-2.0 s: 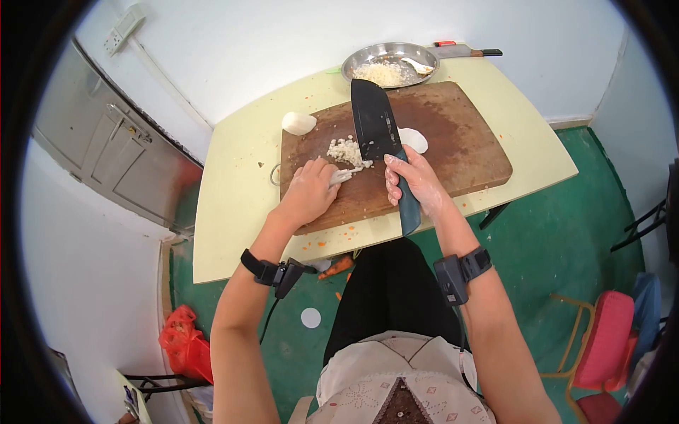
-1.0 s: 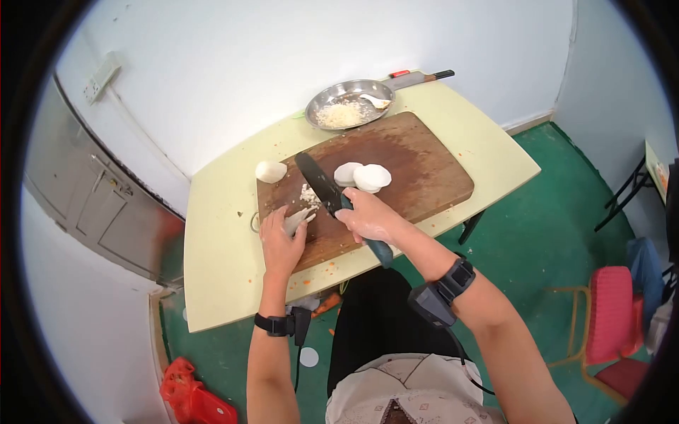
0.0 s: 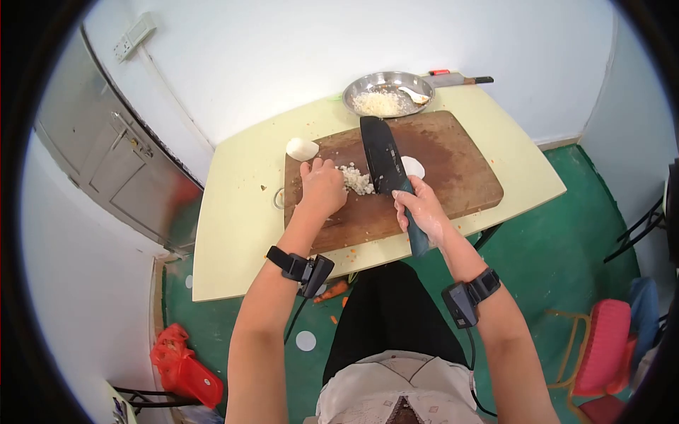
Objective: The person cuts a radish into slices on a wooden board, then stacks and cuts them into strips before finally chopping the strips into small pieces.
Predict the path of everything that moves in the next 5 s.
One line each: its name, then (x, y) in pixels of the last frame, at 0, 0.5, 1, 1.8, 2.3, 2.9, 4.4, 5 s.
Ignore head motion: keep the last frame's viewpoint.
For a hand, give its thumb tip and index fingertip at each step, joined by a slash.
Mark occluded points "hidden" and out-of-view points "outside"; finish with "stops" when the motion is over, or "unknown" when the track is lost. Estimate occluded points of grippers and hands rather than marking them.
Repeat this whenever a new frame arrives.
black knife with teal handle: (392, 173) (391, 178) (387, 179) (356, 194) (356, 200) (353, 205) (336, 196) (332, 196)
left hand: (336, 187)/(335, 186) (329, 180)/(325, 179) (317, 192)/(313, 186) (328, 207)/(321, 197) (330, 218)/(315, 195) (321, 212)/(317, 196) stops
right hand: (394, 195)/(394, 192) (394, 196)/(393, 192) (393, 197)/(392, 192) (368, 208)/(365, 195) (364, 213)/(368, 205) (361, 220)/(368, 214) (355, 212)/(340, 184) (350, 211)/(335, 182)

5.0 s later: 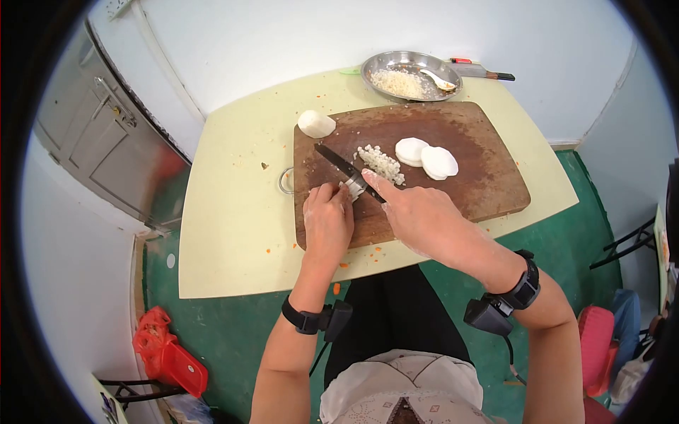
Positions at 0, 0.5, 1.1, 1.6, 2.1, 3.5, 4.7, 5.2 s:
black knife with teal handle: (368, 188) (368, 187) (369, 186) (364, 183) (357, 193) (352, 186) (347, 193) (347, 198)
bunch of white radish strips: (350, 190) (350, 191) (350, 191) (349, 193) (348, 194) (343, 200) (343, 203) (338, 203)
left hand: (343, 199)/(345, 186) (343, 198)/(345, 188) (346, 201)/(346, 189) (344, 200)/(344, 189) (343, 200)/(344, 191) (341, 203)/(340, 198) (337, 205)/(337, 199) (332, 210)/(329, 201)
right hand: (389, 208)/(373, 171) (393, 210)/(375, 174) (388, 196)/(366, 164) (381, 184)/(357, 155) (377, 203)/(352, 166) (365, 189)/(351, 162) (362, 201)/(342, 164) (364, 214)/(371, 212)

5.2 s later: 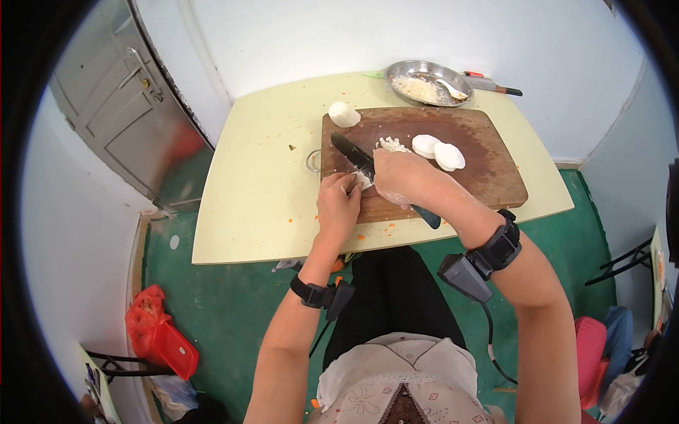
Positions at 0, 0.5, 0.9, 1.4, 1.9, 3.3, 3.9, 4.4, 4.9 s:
black knife with teal handle: (373, 171) (368, 174) (365, 171) (368, 177) (372, 167) (365, 175) (369, 169) (364, 179) (364, 180)
bunch of white radish strips: (361, 181) (358, 180) (359, 182) (358, 183) (359, 182) (357, 187) (357, 186) (356, 191) (351, 193)
right hand: (387, 185)/(392, 186) (385, 196)/(389, 189) (383, 184)/(386, 181) (384, 190)/(387, 185) (390, 182)/(399, 188) (379, 184)/(386, 189) (381, 179)/(391, 191) (375, 191)/(379, 189) (375, 194)/(379, 186)

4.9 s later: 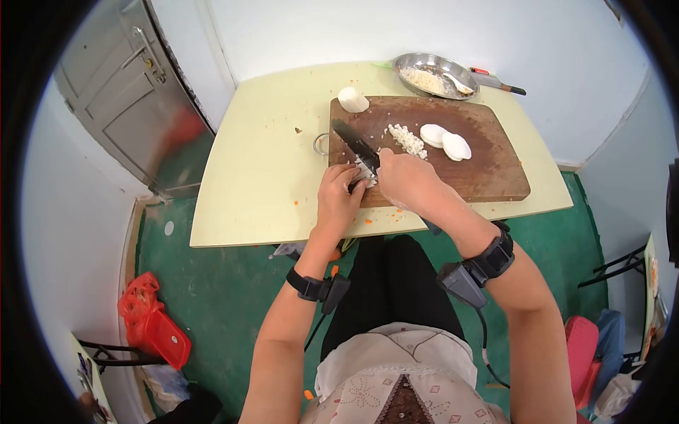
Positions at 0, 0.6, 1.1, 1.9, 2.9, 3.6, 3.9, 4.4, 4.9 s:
black knife with teal handle: (376, 163) (385, 147) (391, 168) (403, 155) (394, 149) (398, 149) (399, 141) (394, 148) (391, 149)
bunch of white radish strips: (361, 176) (362, 174) (366, 173) (373, 158) (385, 154) stops
left hand: (362, 182)/(357, 171) (361, 177)/(357, 169) (366, 184)/(361, 172) (367, 164)/(370, 159) (380, 160)/(381, 156) stops
right hand: (387, 177)/(391, 170) (404, 158)/(404, 160) (403, 176)/(411, 178) (419, 168)/(421, 166) (411, 164)/(413, 162) (415, 162)/(415, 165) (411, 149)/(412, 154) (409, 161)/(407, 160) (405, 156)/(404, 152)

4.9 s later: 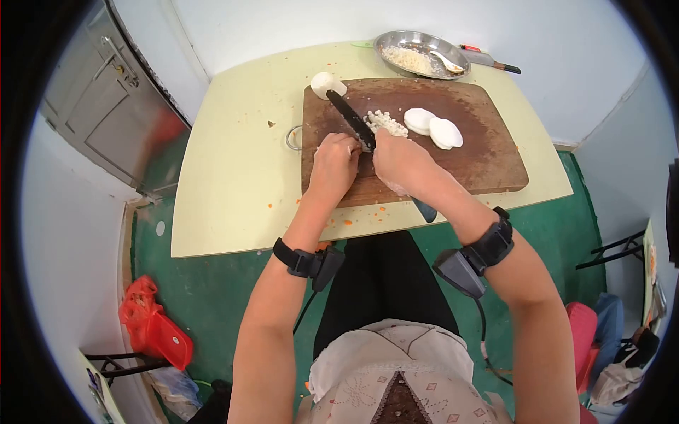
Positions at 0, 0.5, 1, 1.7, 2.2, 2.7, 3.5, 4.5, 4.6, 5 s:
black knife with teal handle: (369, 141) (365, 139) (368, 133) (374, 142) (371, 140) (364, 139) (363, 141) (370, 137) (367, 143) (354, 143)
right hand: (386, 149)/(385, 143) (383, 150)/(384, 149) (384, 144)/(387, 145) (386, 146)/(390, 143) (386, 147)/(387, 148) (381, 149)/(383, 150) (379, 151)/(381, 152) (386, 146)/(388, 145) (387, 150)/(390, 150) (367, 151)/(370, 151)

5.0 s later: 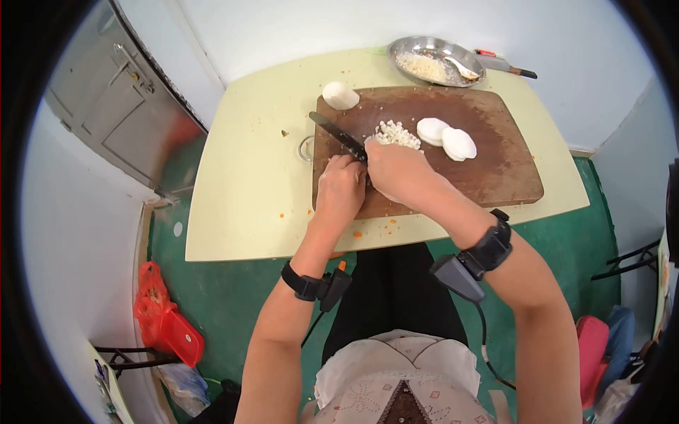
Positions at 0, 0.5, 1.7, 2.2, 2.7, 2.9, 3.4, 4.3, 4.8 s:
black knife with teal handle: (364, 156) (380, 167) (366, 151) (375, 166) (377, 152) (373, 164) (388, 146) (443, 131) (448, 128)
left hand: (359, 173)/(361, 169) (359, 173)/(361, 170) (363, 175)/(364, 169) (362, 178)/(361, 174) (326, 160)/(329, 151) (332, 162)/(334, 152) (359, 174)/(363, 161) (399, 158)/(391, 133) (416, 105)/(429, 120)
right hand: (377, 164)/(380, 164) (397, 172)/(400, 172) (380, 156)/(384, 153) (387, 177)/(397, 174) (388, 162)/(398, 159) (389, 175)/(396, 171) (397, 155)/(401, 152) (452, 143)/(444, 137) (458, 146)/(450, 143)

